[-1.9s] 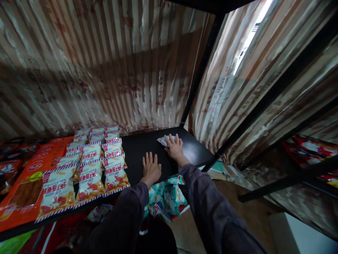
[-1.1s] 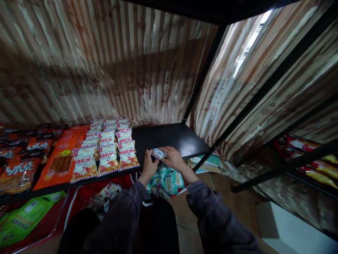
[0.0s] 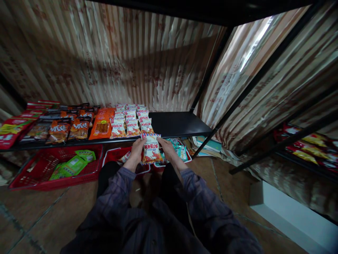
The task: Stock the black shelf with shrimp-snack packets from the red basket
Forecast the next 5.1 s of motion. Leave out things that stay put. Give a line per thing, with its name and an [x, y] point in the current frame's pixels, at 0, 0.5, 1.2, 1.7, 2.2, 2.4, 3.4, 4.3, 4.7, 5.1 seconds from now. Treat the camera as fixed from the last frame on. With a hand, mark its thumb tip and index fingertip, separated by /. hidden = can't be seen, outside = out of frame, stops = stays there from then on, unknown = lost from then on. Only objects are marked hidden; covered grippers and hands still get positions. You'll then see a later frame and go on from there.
white shrimp-snack packet with striped edges: [151, 149] [147, 150] [142, 143] [145, 147] [145, 146] [145, 147] [146, 143] [143, 146] stops
left hand: [148, 138]/[146, 141] [140, 137]/[140, 140] [132, 133]/[132, 136] [143, 133]/[142, 134] [141, 134]/[140, 135] [141, 135]/[139, 137] [139, 132]/[139, 134] [138, 131]/[137, 135] [133, 132]/[132, 135] [132, 134]/[131, 136]
right hand: [157, 138]/[156, 142] [154, 141]/[152, 144] [144, 156]/[146, 157] [146, 160]/[148, 160] [158, 150]/[159, 153] [157, 150]/[159, 153] [155, 153]/[157, 154] [151, 159]/[146, 158] [154, 154]/[156, 150] [152, 152]/[156, 151]

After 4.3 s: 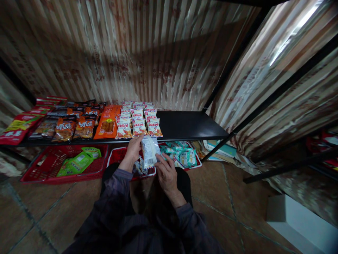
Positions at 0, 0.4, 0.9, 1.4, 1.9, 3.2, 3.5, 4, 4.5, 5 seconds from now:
white shrimp-snack packet with striped edges: [149, 151] [149, 148] [149, 149] [150, 153] [150, 154] [156, 148] [156, 147] [158, 145] stops
left hand: [145, 135]/[144, 138] [139, 135]/[138, 138] [138, 137]/[137, 138] [140, 142]/[141, 140] [146, 141]/[143, 141] unknown
right hand: [158, 167]/[152, 165] [161, 162]/[164, 156] [160, 159]/[164, 157] [164, 160]/[165, 160] [164, 158]/[164, 158] [174, 150]/[170, 147] [168, 157]/[166, 143] [166, 154]/[165, 148] [173, 150]/[168, 151] [171, 151]/[167, 152]

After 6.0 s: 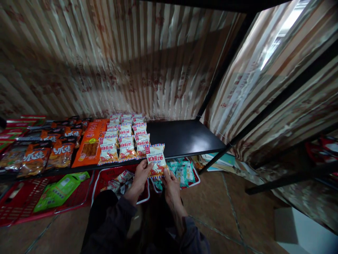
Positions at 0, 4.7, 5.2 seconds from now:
white shrimp-snack packet with striped edges: [156, 159] [151, 119] [151, 119]
right hand: [165, 169]/[162, 168] [156, 127]/[156, 124] [156, 127]/[157, 122]

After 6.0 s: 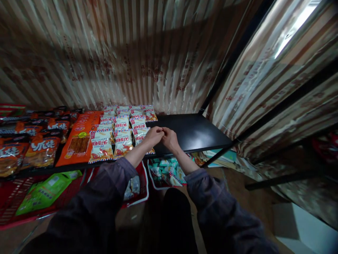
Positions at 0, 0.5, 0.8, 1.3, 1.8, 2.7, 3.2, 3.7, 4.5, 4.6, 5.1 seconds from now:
white shrimp-snack packet with striped edges: [175, 181] [175, 181] [175, 181] [170, 178] [164, 178] [141, 186] [117, 186] [107, 186] [112, 187] [110, 188] [100, 178]
left hand: [163, 135]/[165, 134] [143, 195]/[142, 192] [158, 184]/[157, 182] [168, 176]/[170, 176] [156, 177]/[155, 177] [129, 195]/[128, 188] [102, 186]/[101, 190] [89, 190]/[92, 188] [93, 208]/[103, 192] [95, 206]/[105, 191] [87, 195]/[95, 186]
right hand: [161, 135]/[157, 132] [143, 195]/[139, 192] [158, 184]/[155, 179] [168, 180]/[171, 177] [164, 174]/[163, 174] [154, 173]/[152, 169] [135, 165]/[134, 161] [125, 156]/[130, 153] [113, 150]/[118, 151] [109, 151]/[115, 152] [117, 154]/[122, 153]

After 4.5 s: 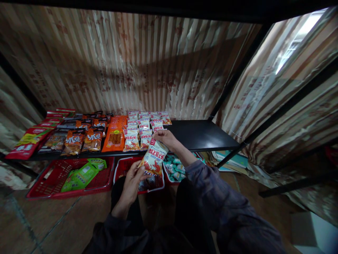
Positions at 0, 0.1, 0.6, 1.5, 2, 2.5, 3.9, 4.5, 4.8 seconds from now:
white shrimp-snack packet with striped edges: [155, 157] [153, 158] [146, 152] [143, 150] [142, 148] [142, 151] [146, 152] stops
left hand: [145, 167]/[145, 163] [145, 167]/[146, 163] [138, 162]/[138, 160] [139, 161]/[138, 161] [142, 160]/[140, 158] [142, 151]/[139, 148] [140, 147]/[138, 146] [140, 149]/[138, 149] [140, 151]/[138, 150]
right hand: [152, 138]/[154, 139] [150, 138]/[152, 140] [154, 140]/[155, 141] [150, 143]/[149, 141] [147, 154]/[144, 143] [147, 157]/[145, 146] [153, 160]/[155, 147] [157, 156]/[158, 153] [157, 160]/[154, 154]

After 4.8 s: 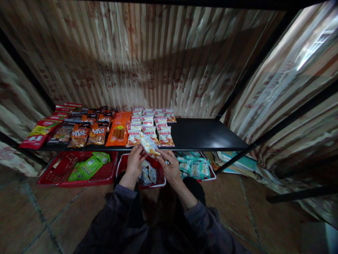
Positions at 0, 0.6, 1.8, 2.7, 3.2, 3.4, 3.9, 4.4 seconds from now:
white shrimp-snack packet with striped edges: [149, 146] [148, 151] [148, 153] [151, 154] stops
right hand: [158, 157]/[156, 150] [154, 166]/[145, 162] [160, 161]/[162, 164] [165, 158]/[166, 162] [161, 162]/[168, 157] [161, 163]/[167, 153] [157, 173]/[151, 162] [154, 171]/[154, 158]

